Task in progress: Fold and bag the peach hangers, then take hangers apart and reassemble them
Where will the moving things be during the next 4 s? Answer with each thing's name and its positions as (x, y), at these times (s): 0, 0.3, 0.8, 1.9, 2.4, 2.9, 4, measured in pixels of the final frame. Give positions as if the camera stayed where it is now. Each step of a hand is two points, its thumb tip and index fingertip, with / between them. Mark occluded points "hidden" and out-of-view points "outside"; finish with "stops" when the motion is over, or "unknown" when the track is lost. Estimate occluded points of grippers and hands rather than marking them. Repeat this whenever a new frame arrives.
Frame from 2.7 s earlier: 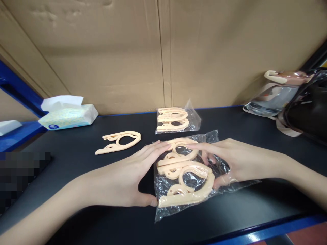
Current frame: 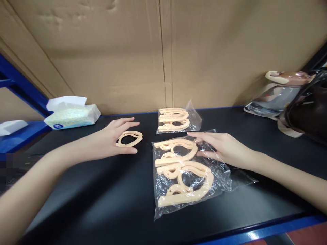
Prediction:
folded peach hanger: (125, 140) (122, 141) (123, 141) (121, 140) (125, 140) (125, 134) (186, 150)
left hand: (137, 149)/(138, 124) (123, 144)/(127, 126) (123, 142)/(127, 126) (157, 173)/(159, 133) (130, 151)/(134, 122) (123, 139)/(127, 121) (174, 167)/(177, 136)
right hand: (198, 153)/(188, 135) (196, 154)/(188, 133) (191, 158)/(187, 136) (212, 180)/(192, 131) (214, 179)/(194, 129) (211, 141)/(202, 113) (202, 150)/(206, 159)

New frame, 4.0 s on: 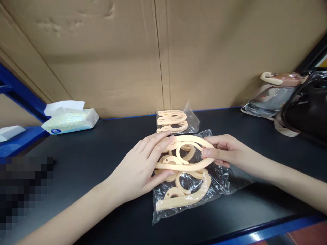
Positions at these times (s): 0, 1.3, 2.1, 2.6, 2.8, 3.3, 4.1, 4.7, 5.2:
folded peach hanger: (184, 154) (186, 154) (233, 140) (218, 157) (203, 162) (195, 164) (181, 164) (179, 164) hidden
clear plastic bag: (190, 181) (190, 181) (191, 178) (191, 179) (191, 179) (191, 179) (191, 178) (190, 178) (194, 172)
bunch of folded peach hangers: (182, 180) (182, 180) (182, 176) (183, 177) (182, 177) (182, 177) (182, 177) (181, 177) (181, 170)
left hand: (173, 171)/(175, 140) (173, 171)/(169, 140) (175, 188)/(175, 143) (174, 189)/(174, 143) (175, 190)/(175, 144) (174, 189)/(175, 145) (173, 185)/(177, 149) (182, 190)/(181, 149) (212, 179)/(202, 151)
right hand: (200, 153)/(205, 161) (199, 170)/(193, 139) (239, 149)/(218, 125) (227, 169)/(204, 148) (214, 178)/(194, 150) (219, 170)/(195, 135) (203, 168)/(187, 137) (204, 148)/(197, 125) (208, 139)/(201, 121)

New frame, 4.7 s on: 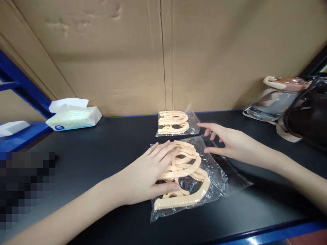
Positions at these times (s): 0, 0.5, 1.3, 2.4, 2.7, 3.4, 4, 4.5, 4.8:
clear plastic bag: (190, 178) (194, 173) (190, 168) (193, 169) (200, 168) (201, 156) (249, 121) (182, 113) (171, 120)
clear plastic bag: (178, 122) (178, 122) (178, 122) (178, 122) (178, 122) (178, 122) (179, 121) (175, 128) (176, 127)
bunch of folded peach hangers: (181, 177) (181, 170) (181, 164) (188, 165) (197, 165) (198, 153) (246, 118) (181, 112) (170, 118)
left hand: (181, 190)/(181, 149) (211, 181)/(202, 153) (221, 194)/(236, 168) (229, 212)/(235, 192) (228, 218)/(237, 193) (237, 213)/(246, 176) (196, 123)/(194, 125) (176, 137)/(181, 134) (168, 140)/(181, 135)
right hand: (205, 150)/(198, 126) (209, 141)/(203, 122) (205, 150)/(194, 124) (197, 148)/(188, 135) (201, 145)/(197, 147) (205, 141)/(197, 139) (254, 94)/(238, 95) (192, 103)/(187, 104) (177, 110)/(181, 104)

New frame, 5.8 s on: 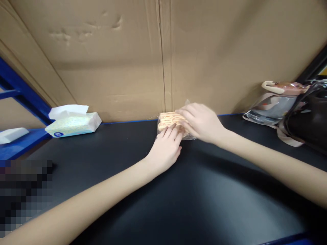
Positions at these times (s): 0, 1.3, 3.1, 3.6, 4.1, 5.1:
clear plastic bag: (175, 123) (179, 124) (179, 122) (179, 121) (183, 115) (135, 110)
bunch of folded peach hangers: (172, 122) (176, 123) (176, 123) (177, 121) (182, 115) (205, 178)
left hand: (180, 145)/(183, 133) (180, 175)/(177, 151) (159, 110)/(157, 121) (174, 115)/(175, 119) (173, 102)/(171, 101) (115, 84)/(126, 92)
right hand: (181, 123)/(177, 117) (188, 181)/(179, 152) (198, 114)/(195, 111) (190, 115)/(185, 117) (189, 109)/(186, 110) (194, 152)/(199, 152)

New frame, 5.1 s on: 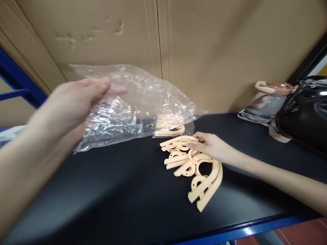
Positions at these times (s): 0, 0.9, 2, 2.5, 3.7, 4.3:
clear plastic bag: (133, 105) (234, 121) stops
clear plastic bag: (174, 127) (174, 127) (175, 121) (180, 110) (203, 111) (229, 118)
bunch of folded peach hangers: (195, 167) (213, 183) stops
bunch of folded peach hangers: (170, 126) (170, 126) (173, 121) (178, 110) (190, 160) (190, 160)
left hand: (116, 84)/(126, 91) (171, 168)/(164, 144) (164, 111)/(164, 113) (166, 102)/(171, 98) (174, 104)/(175, 97) (164, 151)/(160, 138)
right hand: (188, 146)/(193, 146) (241, 111)/(244, 101) (182, 112)/(181, 120) (183, 103)/(176, 98) (225, 109)/(210, 123) (240, 117)/(250, 104)

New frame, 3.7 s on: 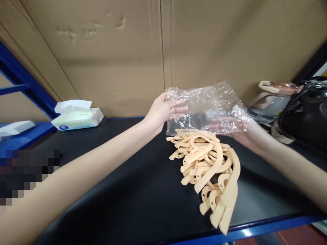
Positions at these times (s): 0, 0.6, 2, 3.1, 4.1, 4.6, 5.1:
clear plastic bag: (207, 110) (232, 117) (228, 111) stops
peach hanger with hook: hidden hidden (177, 116) (196, 100) (165, 115) (173, 108) (174, 101)
peach hanger arm piece: hidden hidden hidden (197, 84) (186, 117) (191, 118) (188, 108)
left hand: (177, 102)/(178, 95) (166, 150)/(162, 136) (176, 102)/(178, 107) (157, 113)/(154, 115) (175, 110)/(172, 112) (178, 99)/(177, 104) (176, 97)/(172, 102)
right hand: (230, 108)/(213, 122) (243, 117)/(254, 103) (181, 108)/(181, 108) (198, 73)/(195, 72) (185, 112)/(183, 116) (182, 107)/(183, 113) (176, 96)/(171, 94)

